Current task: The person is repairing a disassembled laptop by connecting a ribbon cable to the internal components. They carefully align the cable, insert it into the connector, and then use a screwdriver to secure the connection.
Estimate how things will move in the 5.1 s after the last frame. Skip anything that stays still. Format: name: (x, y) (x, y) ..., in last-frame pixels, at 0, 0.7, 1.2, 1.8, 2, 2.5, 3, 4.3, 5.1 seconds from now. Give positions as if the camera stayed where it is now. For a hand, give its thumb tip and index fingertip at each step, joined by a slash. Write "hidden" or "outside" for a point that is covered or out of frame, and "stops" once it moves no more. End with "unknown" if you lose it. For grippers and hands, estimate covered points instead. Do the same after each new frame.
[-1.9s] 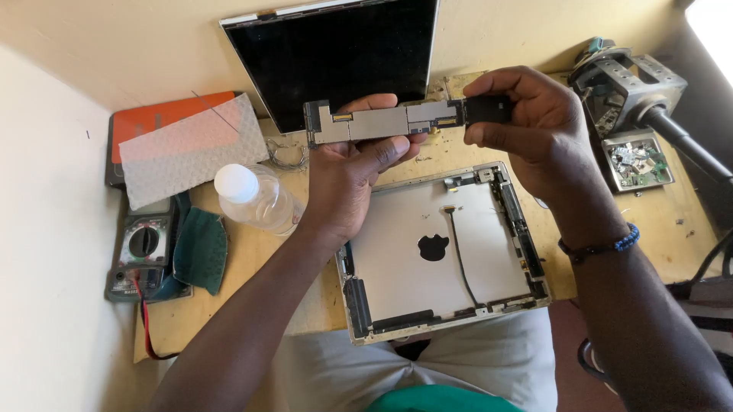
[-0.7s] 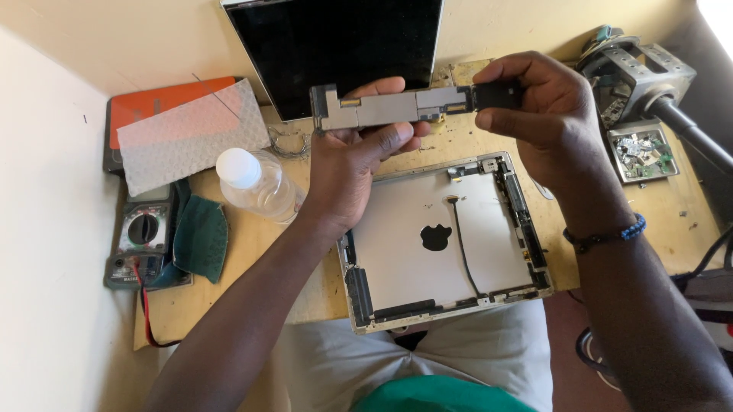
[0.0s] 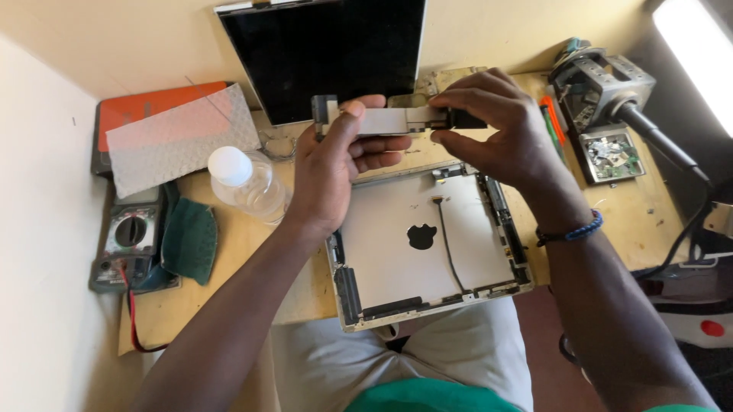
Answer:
long narrow logic board: (401, 119) (418, 144) (410, 164) (403, 132) (407, 136) (408, 142) (405, 143) (407, 154) (402, 131)
thin black connector cable: (448, 248) (448, 248) (448, 248) (448, 248) (448, 248) (447, 246) (446, 245) (448, 245) (430, 225)
left hand: (357, 108)/(384, 101) (398, 149)/(402, 135) (394, 164)/(401, 161) (375, 136)/(386, 132) (384, 133)/(388, 136) (385, 140)/(390, 146) (384, 140)/(388, 145) (384, 146)/(392, 152) (381, 126)/(380, 125)
right hand: (430, 132)/(431, 102) (454, 151)/(451, 126) (446, 153)/(443, 124) (470, 156)/(471, 153) (436, 193)/(440, 193) (432, 199)/(446, 203) (421, 205)/(450, 206) (436, 205)/(441, 198) (419, 188)/(420, 173)

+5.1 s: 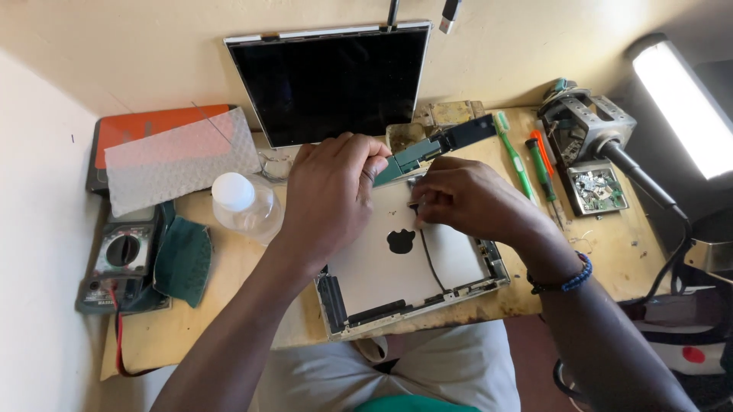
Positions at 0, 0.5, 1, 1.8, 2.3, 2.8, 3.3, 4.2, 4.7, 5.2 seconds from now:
long narrow logic board: (403, 161) (393, 168) (397, 168) (394, 211) (397, 207) (396, 201) (397, 201) (410, 198) stops
thin black connector cable: (427, 252) (422, 255) (430, 259) (452, 284) (465, 272) (475, 267) (471, 264) (444, 260) stops
left hand: (383, 156)/(382, 155) (374, 163)/(375, 164) (402, 174)/(382, 169) (413, 234)/(394, 202) (402, 224)/(390, 198) (398, 225)/(386, 198) (399, 227)/(385, 200) (398, 222)/(395, 196) (405, 216)/(397, 197) (406, 220)/(394, 203)
right hand: (417, 215)/(418, 201) (416, 209)/(414, 205) (440, 209)/(433, 208) (505, 267)/(468, 257) (521, 196)/(470, 220) (551, 150)/(487, 221) (504, 166)/(487, 219) (486, 183)/(480, 184) (483, 181)/(483, 186) (476, 186)/(482, 188)

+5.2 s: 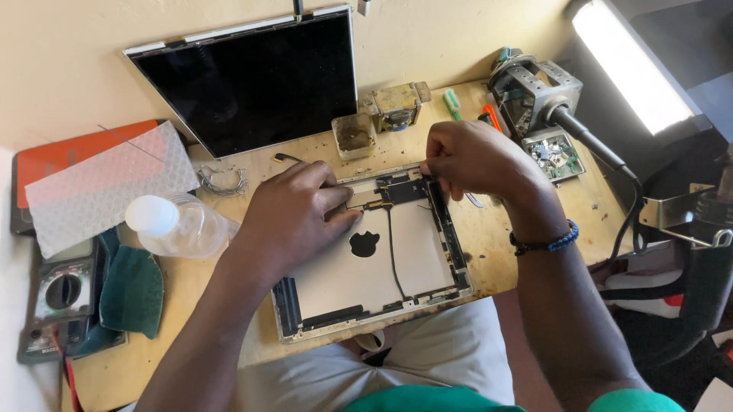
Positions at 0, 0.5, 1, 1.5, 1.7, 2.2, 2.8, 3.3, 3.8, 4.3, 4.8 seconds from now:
long narrow logic board: (362, 193) (360, 195) (360, 201) (360, 185) (371, 186) (368, 197) (429, 78) (440, 85) stops
open silver tablet casing with Apple logo: (370, 247) (370, 247) (370, 247) (370, 247) (370, 247) (370, 247) (370, 247) (371, 249) (379, 258) (385, 260) (389, 258)
left hand: (358, 215)/(346, 199) (356, 215)/(348, 199) (356, 217)/(345, 196) (354, 199)/(344, 187) (366, 198)/(357, 190) (356, 186)/(360, 142) (356, 139)/(360, 144) (351, 178)/(348, 183) (333, 197)/(341, 195) (386, 182)/(395, 171) (394, 175)/(395, 169)
right hand: (425, 171)/(433, 172) (428, 171)/(432, 173) (430, 162)/(422, 157) (418, 181)/(407, 171) (400, 200)/(392, 174) (359, 214)/(353, 187) (422, 141)/(404, 118) (426, 121)/(408, 115) (425, 115)/(410, 111) stops

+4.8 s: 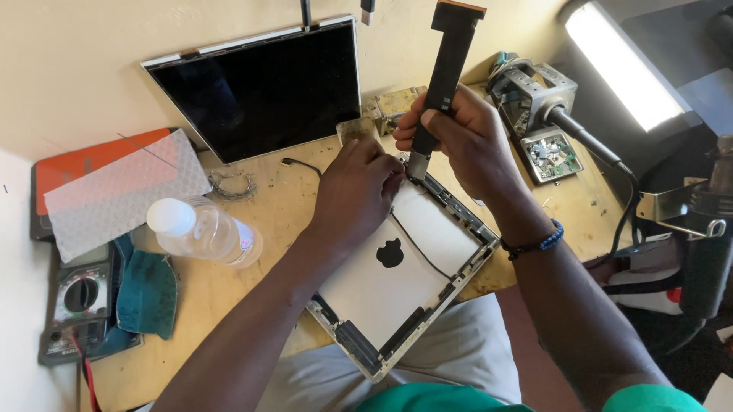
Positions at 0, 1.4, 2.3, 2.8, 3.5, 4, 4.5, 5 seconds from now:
right hand: (421, 115)/(411, 109) (437, 106)/(424, 107) (432, 108)/(421, 106) (416, 110)/(409, 100) (423, 103)/(416, 107) (418, 108)/(416, 116) stops

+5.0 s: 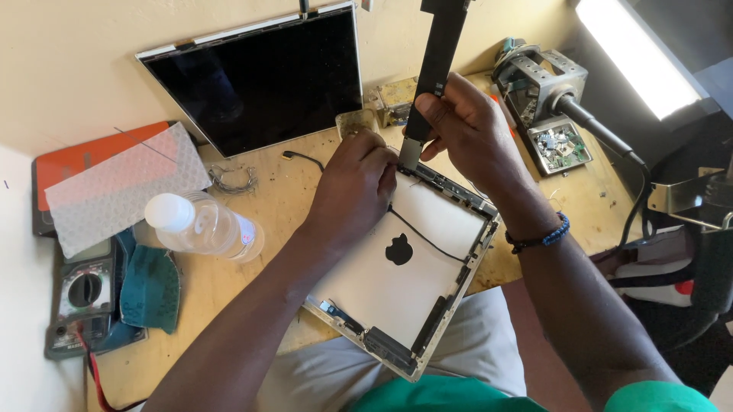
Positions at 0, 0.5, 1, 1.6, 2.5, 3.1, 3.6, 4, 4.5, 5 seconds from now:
long narrow logic board: (431, 78) (430, 78) (431, 79) (430, 79) (426, 82) (419, 86) (419, 87) (412, 98) (367, 146) (370, 200)
left hand: (393, 165)/(396, 160) (393, 165)/(395, 161) (392, 165)/(394, 158) (394, 166)/(392, 161) (393, 167)/(393, 160) (389, 167)/(385, 164) (392, 169)/(391, 160) (388, 169)/(397, 159) (366, 144)/(392, 165) (391, 162)/(404, 176)
right hand: (419, 101)/(416, 113) (419, 100)/(415, 113) (420, 99)/(416, 112) (419, 100)/(417, 114) (414, 107)/(413, 119) (408, 116)/(405, 124) (411, 116)/(406, 124) (407, 126)/(410, 133) (383, 175)/(387, 172) (392, 199)/(389, 186)

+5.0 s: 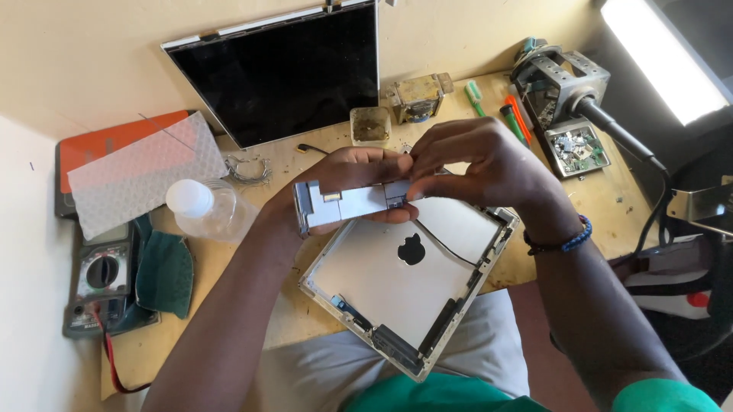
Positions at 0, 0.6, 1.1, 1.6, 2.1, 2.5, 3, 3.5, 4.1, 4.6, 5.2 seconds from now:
long narrow logic board: (384, 197) (374, 236) (371, 228) (370, 242) (379, 231) (378, 224) (364, 227) (366, 214) (392, 186) (397, 189) (384, 163)
left hand: (406, 159)/(418, 174) (392, 201)/(402, 162) (402, 174)/(406, 156) (395, 184)/(409, 171) (402, 182)/(407, 165) (398, 173)/(404, 160) (374, 169)/(388, 150) (405, 167)/(396, 147) (403, 192)/(397, 155) (409, 196)/(402, 155) (420, 168)/(392, 125)
right hand: (406, 196)/(404, 183) (425, 153)/(424, 151) (419, 165)/(422, 162) (420, 168)/(414, 163) (423, 169)/(412, 161) (424, 169)/(418, 163) (425, 167)/(420, 159) (436, 192)/(427, 167) (431, 173)/(428, 166) (427, 170)/(417, 155) (434, 149)/(417, 130)

